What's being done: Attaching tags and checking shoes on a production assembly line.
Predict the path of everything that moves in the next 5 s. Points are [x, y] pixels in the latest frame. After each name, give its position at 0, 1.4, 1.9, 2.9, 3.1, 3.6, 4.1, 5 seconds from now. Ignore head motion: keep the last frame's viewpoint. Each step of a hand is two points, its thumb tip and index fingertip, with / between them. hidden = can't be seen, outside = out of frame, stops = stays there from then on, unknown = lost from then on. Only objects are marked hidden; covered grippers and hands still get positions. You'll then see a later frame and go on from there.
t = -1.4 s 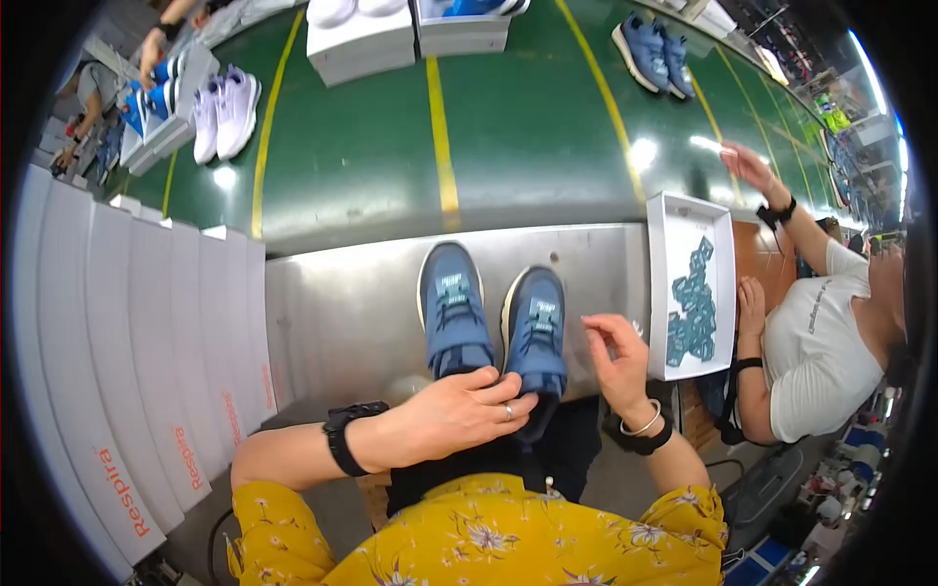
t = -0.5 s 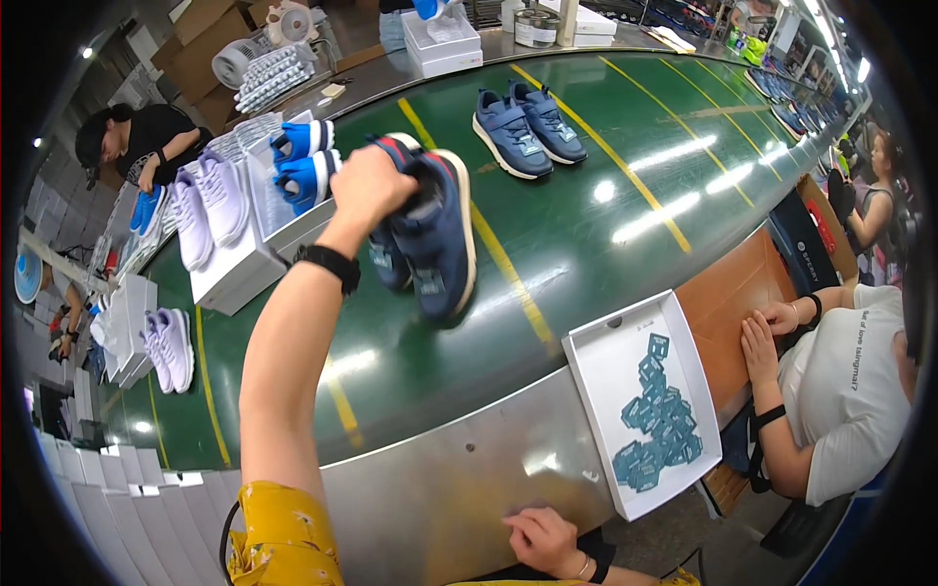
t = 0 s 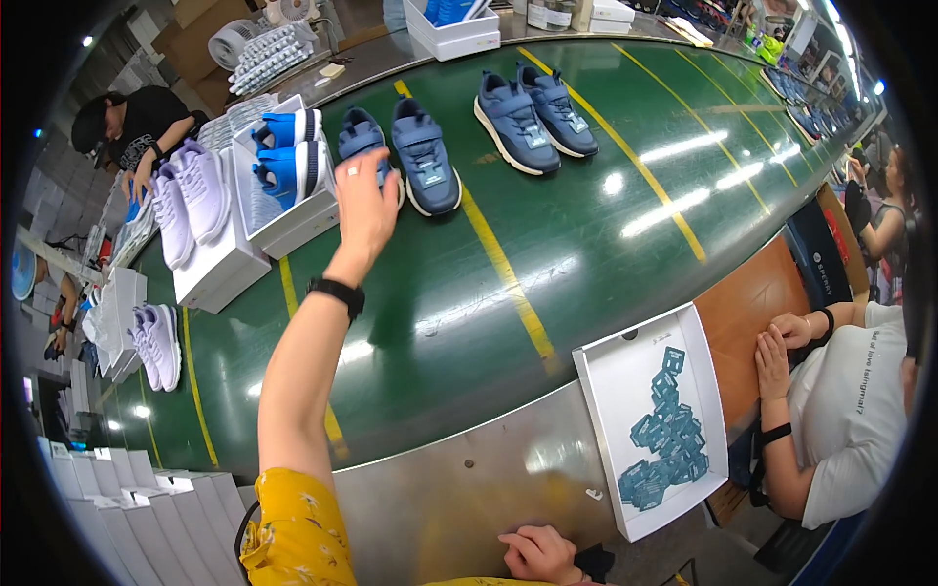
left hand: [394, 176]/[387, 153] [470, 541]/[445, 502] [474, 537]/[450, 497] [480, 537]/[459, 500] [476, 539]/[453, 503] [487, 538]/[466, 501] unknown
right hand: [515, 546]/[509, 535] [523, 521]/[517, 519] [528, 517]/[522, 515] [531, 516]/[525, 512] [528, 515]/[522, 513] [538, 514]/[532, 511] stops

